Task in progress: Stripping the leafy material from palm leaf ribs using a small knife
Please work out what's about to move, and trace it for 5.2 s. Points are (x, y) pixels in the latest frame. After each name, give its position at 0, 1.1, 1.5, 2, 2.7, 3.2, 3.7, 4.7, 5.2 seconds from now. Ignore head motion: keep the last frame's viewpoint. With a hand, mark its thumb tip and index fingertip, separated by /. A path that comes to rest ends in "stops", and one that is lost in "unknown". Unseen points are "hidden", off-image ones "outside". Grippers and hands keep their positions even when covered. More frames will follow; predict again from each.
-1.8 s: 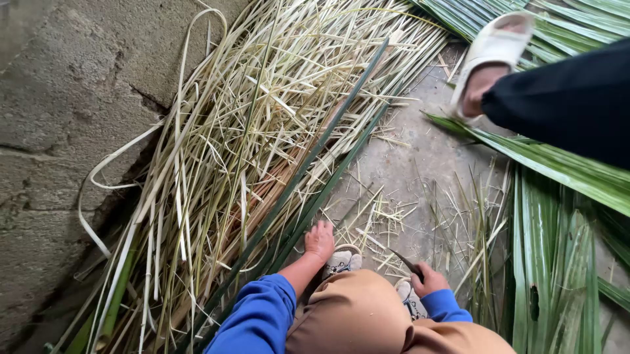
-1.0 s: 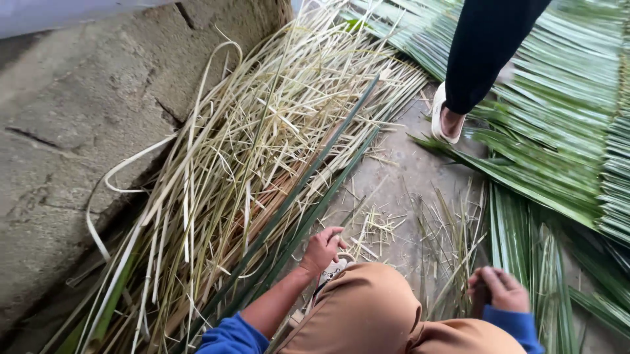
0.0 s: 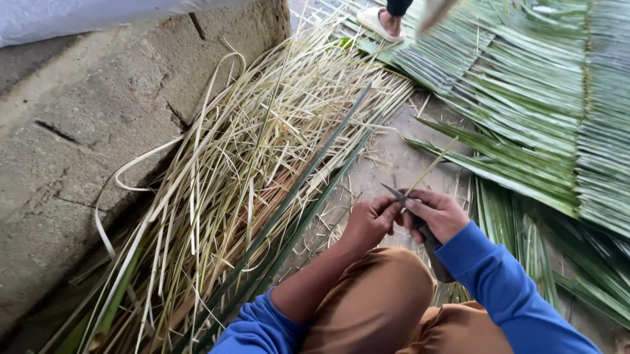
small knife with dark handle: (418, 222) (417, 229) (411, 233) (425, 224) (419, 232) (419, 232) (435, 219) (405, 234) (423, 221)
thin palm leaf rib: (411, 189) (389, 215) (397, 209) (394, 217) (385, 214) (391, 220) (389, 224) (386, 218) (387, 218)
left hand: (399, 207)/(404, 205) (380, 230)/(385, 226) (389, 217)/(396, 217) (384, 230)/(390, 229) (375, 218)/(378, 214) (383, 218)/(389, 216) (375, 228)/(384, 227) (383, 221)/(381, 218) (380, 230)/(380, 223)
right hand: (411, 202)/(402, 193) (408, 208)/(404, 199) (402, 214)/(396, 206) (416, 202)/(415, 197) (408, 212)/(400, 196) (408, 211)/(398, 202) (426, 195)/(413, 190) (397, 218)/(389, 213) (415, 199)/(411, 196)

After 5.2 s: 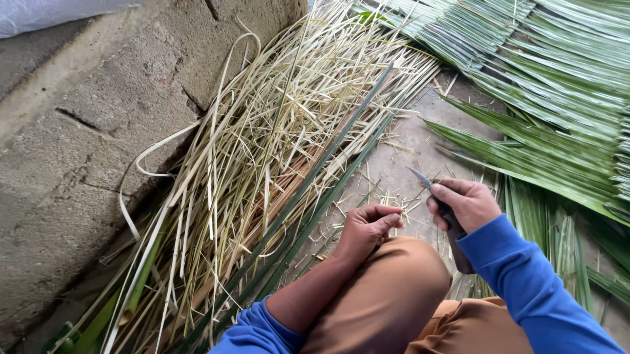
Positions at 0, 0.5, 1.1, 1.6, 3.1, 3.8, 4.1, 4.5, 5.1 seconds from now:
small knife with dark handle: (445, 210) (470, 217) (462, 204) (456, 195) (445, 217) (463, 227) (433, 224) (430, 223) (503, 221)
thin palm leaf rib: (406, 206) (399, 209) (411, 166) (407, 178) (414, 196) (404, 197) (408, 201) stops
left hand: (398, 218)/(399, 211) (387, 221)/(393, 214) (404, 172)/(410, 167) (405, 177)/(408, 175) (410, 198)/(413, 195) (398, 190)/(402, 189) (405, 195)/(404, 192) (410, 195)/(409, 195) (400, 201)/(406, 200)
right hand: (437, 187)/(432, 184) (459, 191)/(450, 184) (436, 260)/(432, 252) (453, 193)/(452, 185) (432, 205)/(426, 190) (461, 208)/(453, 203) (428, 204)/(422, 189) (425, 204)/(422, 186) (501, 199)/(500, 184)

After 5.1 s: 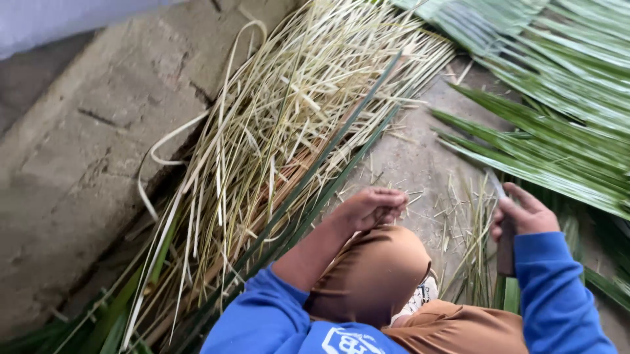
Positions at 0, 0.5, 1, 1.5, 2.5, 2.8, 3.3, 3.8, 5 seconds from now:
small knife with dark handle: (506, 222) (433, 228) (477, 225) (442, 222) (427, 233) (428, 235) (430, 234) (462, 237) (433, 258)
thin palm leaf rib: (408, 202) (416, 202) (417, 199) (411, 203) (407, 206) (407, 207) (406, 207) (397, 195) (402, 203)
left hand: (399, 202)/(405, 201) (413, 196)/(413, 198) (412, 197)/(412, 195) (403, 211)/(405, 208) (404, 210)/(406, 210) (404, 212)/(405, 215) (402, 209)/(403, 212) (388, 199)/(397, 200) (416, 188)/(422, 176)
right hand: (505, 200)/(506, 184) (429, 209)/(422, 193) (463, 198)/(460, 183) (437, 202)/(435, 186) (421, 213)/(416, 202) (419, 213)/(415, 204) (420, 212)/(418, 205) (448, 218)/(440, 199) (451, 216)/(447, 203)

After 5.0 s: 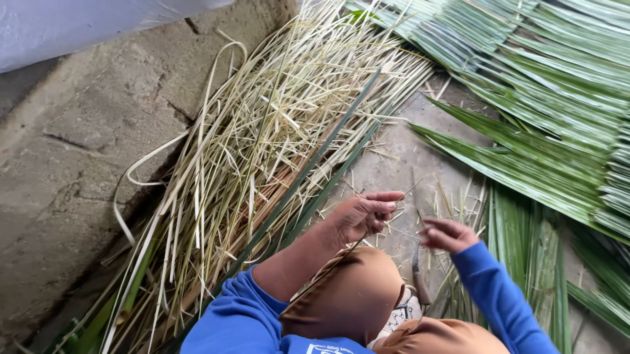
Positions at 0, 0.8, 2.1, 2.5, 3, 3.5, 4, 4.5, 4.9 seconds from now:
thin palm leaf rib: (379, 222) (396, 200) (398, 202) (400, 203) (397, 209) (395, 210) (397, 202) (389, 212) (404, 201)
left hand: (392, 207)/(399, 195) (388, 205)/(399, 196) (392, 165)/(391, 197) (389, 160)/(393, 189) (391, 158)/(393, 186) (394, 150)/(395, 176) (403, 164)/(404, 188) (394, 150)/(396, 166) (416, 159)/(423, 187)
right hand: (432, 233)/(427, 219) (415, 200)/(419, 195) (409, 199)/(414, 198) (408, 202)/(414, 196) (401, 214)/(411, 211) (394, 218)/(400, 213) (399, 208)/(407, 197) (386, 220)/(394, 211) (409, 206)/(416, 201)

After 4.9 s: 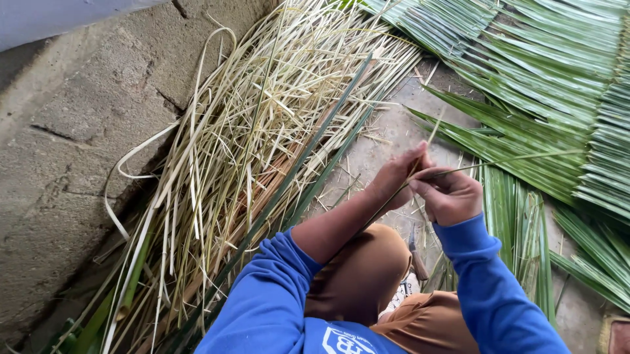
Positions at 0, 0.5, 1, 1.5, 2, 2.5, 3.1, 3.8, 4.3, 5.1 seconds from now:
thin palm leaf rib: (408, 180) (401, 184) (406, 184) (398, 188) (388, 197) (401, 186) (416, 178) (402, 190) (406, 184) (409, 185)
left hand: (419, 139)/(427, 166) (409, 129)/(413, 149) (413, 129)/(424, 155) (410, 127)/(415, 151) (409, 117)/(425, 141) (412, 125)/(416, 151) (428, 130)/(435, 159) (406, 120)/(414, 139) (416, 131)/(423, 157) (421, 123)/(436, 149)
right hand: (415, 184)/(421, 179) (397, 190)/(406, 181) (411, 192)/(418, 183) (395, 193)/(403, 185) (385, 202)/(392, 196) (398, 191)/(407, 185) (414, 181)/(422, 174) (397, 196)/(406, 188) (412, 189)/(418, 184) (415, 191)/(418, 184)

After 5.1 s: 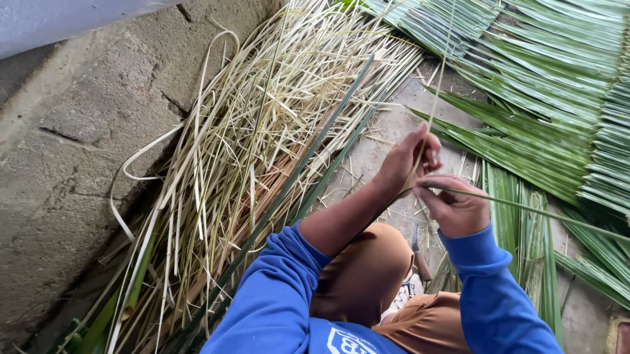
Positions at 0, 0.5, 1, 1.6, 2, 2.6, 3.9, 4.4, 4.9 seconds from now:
thin palm leaf rib: (409, 185) (409, 176) (419, 178) (415, 179) (406, 189) (398, 182) (402, 181) (393, 189) (403, 183)
left hand: (422, 123)/(436, 149) (411, 133)/(418, 153) (414, 134)/(421, 152) (406, 139)/(412, 152) (396, 134)/(402, 145) (400, 151)/(409, 170) (395, 183)/(400, 177) (387, 176)/(389, 173) (402, 158)/(411, 178)
right hand: (416, 191)/(419, 184) (428, 189)/(432, 186) (424, 177)/(425, 174) (420, 182)/(420, 182) (409, 198)/(409, 193) (400, 184)/(405, 173) (410, 186)/(411, 183) (393, 197)/(394, 194) (424, 180)/(424, 180)

